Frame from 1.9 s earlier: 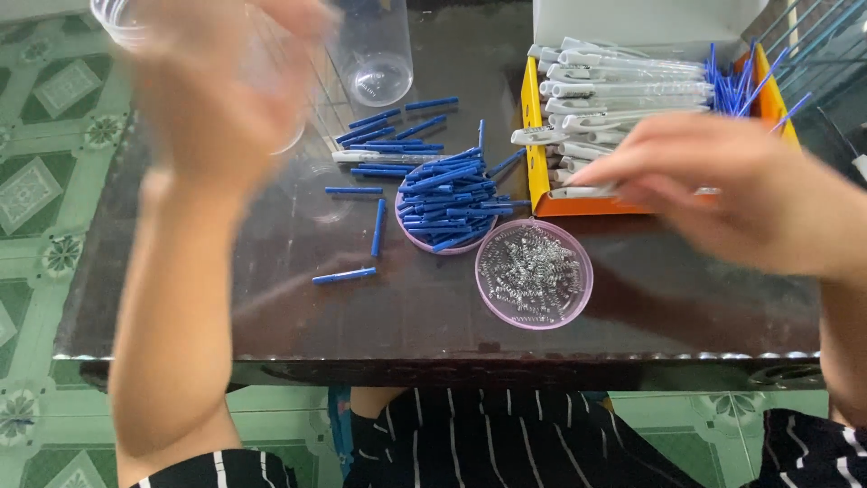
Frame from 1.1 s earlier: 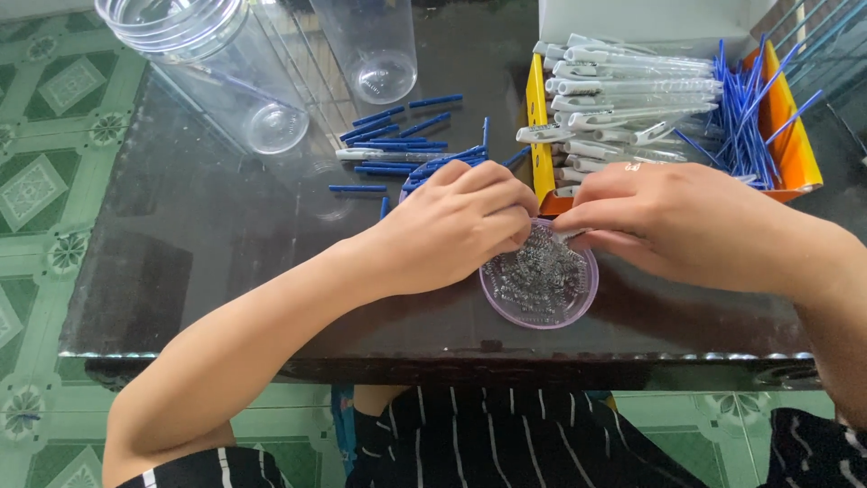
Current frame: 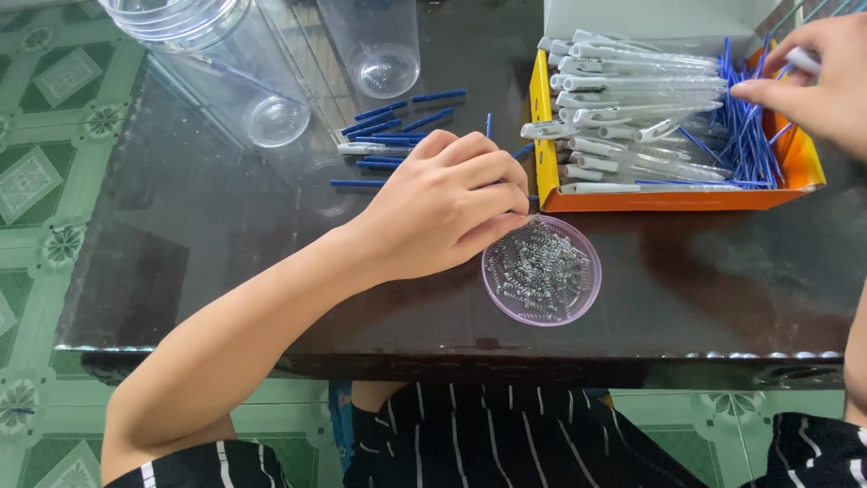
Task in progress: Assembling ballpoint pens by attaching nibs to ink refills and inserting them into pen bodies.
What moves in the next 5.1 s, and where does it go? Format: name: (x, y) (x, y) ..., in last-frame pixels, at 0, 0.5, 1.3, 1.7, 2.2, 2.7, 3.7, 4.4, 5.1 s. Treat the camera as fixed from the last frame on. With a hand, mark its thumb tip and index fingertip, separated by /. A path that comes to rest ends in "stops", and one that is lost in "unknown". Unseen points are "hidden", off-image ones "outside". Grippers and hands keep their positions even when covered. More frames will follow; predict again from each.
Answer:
clear pen barrel with white clip: (816, 70) (766, 124) (647, 165) (645, 161) (638, 181) (640, 174) (655, 205) (672, 205) (682, 198)
thin blue ink refill: hidden (661, 135) (548, 162) (539, 154) (540, 179) (548, 172) (541, 243) (533, 232) (536, 216)
short blue pen plunger: hidden hidden hidden hidden hidden hidden (377, 273) (454, 246) (466, 238)
left hand: (519, 214)/(519, 213) (543, 234)/(517, 201) (460, 151)/(433, 187) (445, 139)/(423, 178) (484, 177)/(472, 195) (482, 165)/(477, 196) (355, 277)/(354, 271) (446, 257)/(446, 250) (453, 254)/(455, 246)
right hand: (728, 92)/(765, 80) (620, 132)/(591, 154) (624, 174)/(581, 154) (632, 165)/(603, 150) (621, 189)/(573, 166) (611, 166)/(582, 150) (583, 221)/(531, 236) (585, 224)/(533, 228) (571, 222)/(544, 208)

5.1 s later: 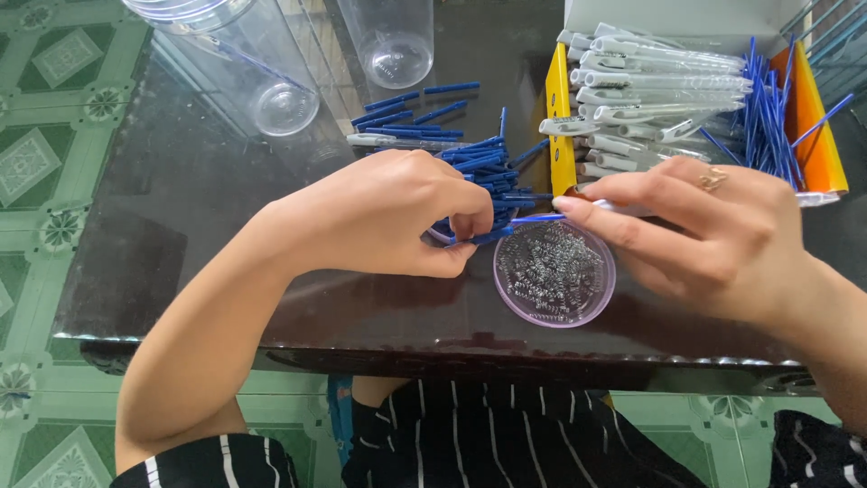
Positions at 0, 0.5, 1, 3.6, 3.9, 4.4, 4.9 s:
clear pen barrel with white clip: (711, 203) (716, 209) (656, 221) hidden hidden hidden hidden
clear pen barrel with white clip: hidden hidden hidden (667, 113) (663, 121) (709, 102) (721, 95)
short blue pen plunger: (484, 237) (484, 229) (521, 220) hidden hidden hidden hidden
left hand: (466, 252)/(469, 244) (474, 243)/(479, 238) (530, 244)/(566, 181) outside (195, 57)/(204, 15) (280, 32)/(317, 6) (210, 26)/(213, 33)
right hand: (592, 224)/(565, 209) (599, 214)/(562, 213) (586, 233)/(577, 190) (635, 132)/(642, 101) (631, 137)/(636, 110) (671, 113)/(672, 85) (708, 95)/(701, 80)

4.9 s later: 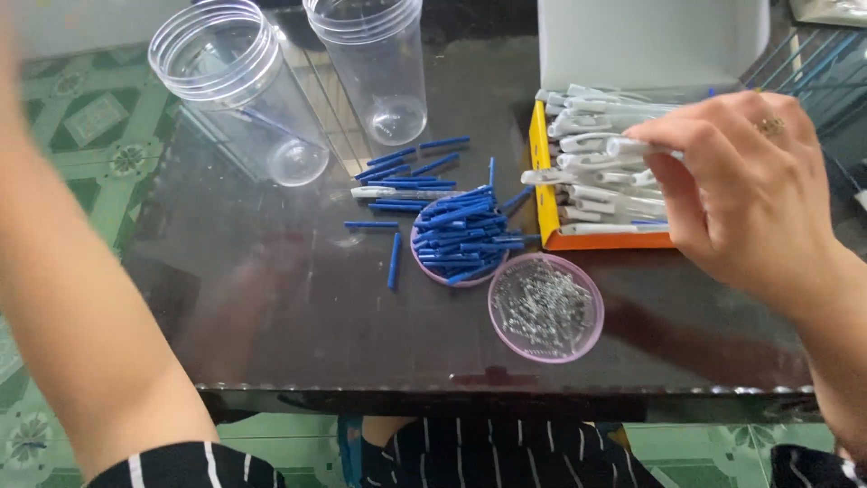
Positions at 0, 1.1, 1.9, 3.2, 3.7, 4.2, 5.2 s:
clear pen barrel with white clip: (664, 146) (582, 262) (607, 238) (586, 226) (564, 255) (749, 127) (604, 248)
thin blue ink refill: hidden hidden hidden hidden hidden (690, 129) (541, 250)
small metal spring: hidden hidden (534, 245) (515, 226) hidden hidden hidden
left hand: (226, 100)/(229, 105) (394, 99)/(397, 114) (526, 267)/(525, 243) (501, 231)/(492, 243) (518, 269)/(508, 271) (518, 269)/(511, 275) (527, 278)/(503, 258)
right hand: (653, 146)/(645, 135) (534, 314)/(535, 276) (543, 254)/(538, 247) (553, 241)/(531, 223) (554, 267)/(517, 251) (681, 95)/(707, 154) (565, 253)/(543, 246)

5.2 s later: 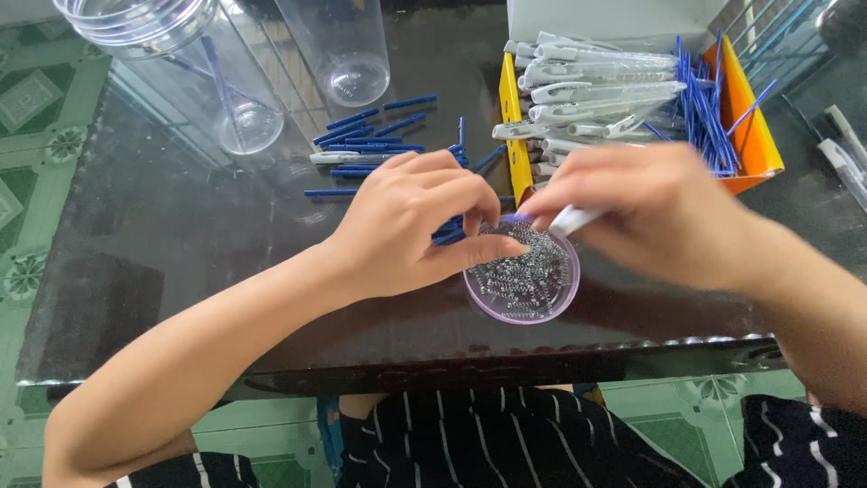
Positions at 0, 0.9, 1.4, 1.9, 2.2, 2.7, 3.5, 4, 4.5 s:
clear pen barrel with white clip: (596, 211) (605, 133) (600, 149) (627, 177) stops
thin blue ink refill: (528, 217) (487, 132) (494, 143) (509, 187) (505, 198) (503, 201) (501, 203) (501, 206) (494, 216)
short blue pen plunger: hidden (361, 249) (361, 249) (361, 249) (371, 231) (364, 234) (375, 220) (368, 234) (404, 164)
left hand: (515, 249)/(487, 228) (396, 109)/(390, 148) (408, 116)/(394, 153) (358, 245)/(311, 233) (362, 243)/(301, 232) (338, 228)/(344, 235) (351, 226)/(325, 210) (351, 232)/(350, 227) (388, 211)/(411, 179)
right hand: (554, 219)/(531, 213) (615, 129)/(563, 128) (609, 148)/(553, 143) (609, 187)/(522, 181) (605, 198)/(516, 190) (607, 196)/(518, 191) (602, 203)/(517, 193) (596, 204)/(516, 195) (608, 203)/(512, 210)

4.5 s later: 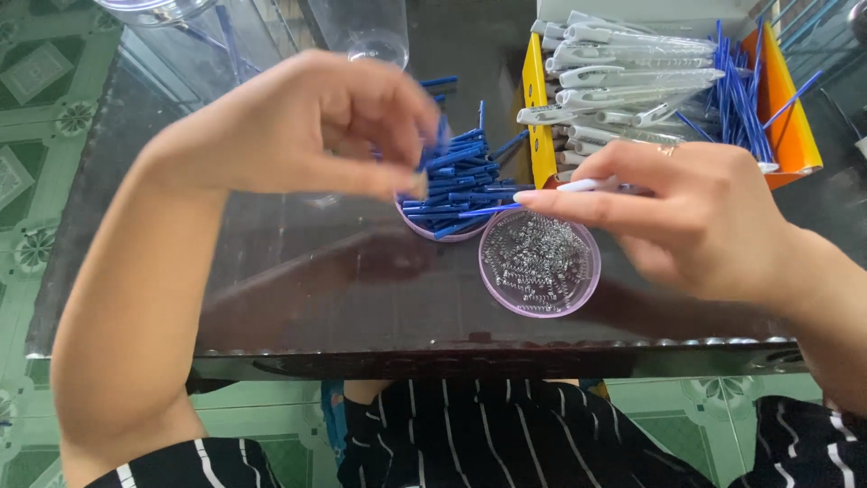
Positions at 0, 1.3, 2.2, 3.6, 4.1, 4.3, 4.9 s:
clear pen barrel with white clip: (664, 176) (682, 150) (621, 225) hidden (226, 56) stops
clear pen barrel with white clip: hidden hidden (629, 97) (629, 99) (626, 102) (628, 105) (612, 214)
thin blue ink refill: (515, 206) (545, 117) hidden hidden hidden hidden hidden
short blue pen plunger: (435, 146) (488, 104) (516, 241) hidden hidden hidden hidden
left hand: (408, 196)/(433, 164) (452, 107)/(475, 110) (542, 248)/(503, 228) unknown
right hand: (637, 197)/(536, 201) (659, 137)/(575, 116) (556, 252)/(548, 215) (589, 137)/(591, 84) (591, 112)/(590, 81) (588, 114)/(590, 90) (543, 265)/(541, 250)

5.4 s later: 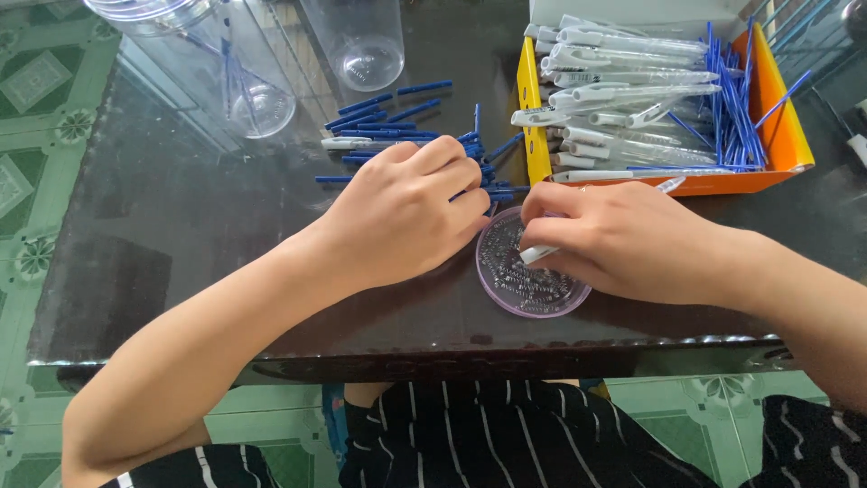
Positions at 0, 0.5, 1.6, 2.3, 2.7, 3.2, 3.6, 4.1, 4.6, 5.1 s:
clear pen barrel with white clip: (603, 217) (594, 225) (580, 218) (758, 97) (761, 100) (709, 117) (630, 220) (636, 180) (634, 183) (639, 201)
thin blue ink refill: hidden hidden hidden hidden hidden hidden (549, 246) (494, 154) (497, 165) (526, 198)
small metal spring: hidden (519, 249) (522, 223) hidden hidden hidden hidden hidden hidden hidden
left hand: (487, 215)/(466, 207) (520, 262)/(507, 240) (517, 227)/(501, 220) (495, 191)/(462, 191) (493, 192)/(457, 195) (518, 218)/(470, 191) (541, 250)/(494, 247) (386, 138)/(386, 148) (406, 154)/(408, 165) (495, 206)/(474, 194)
right hand: (541, 256)/(542, 246) (539, 248)/(529, 239) (549, 228)/(518, 212) (676, 135)/(713, 130) (698, 126)/(719, 133) (623, 144)/(628, 137) (542, 263)/(538, 233) (589, 193)/(562, 180) (584, 199)/(563, 170) (581, 220)/(553, 181)

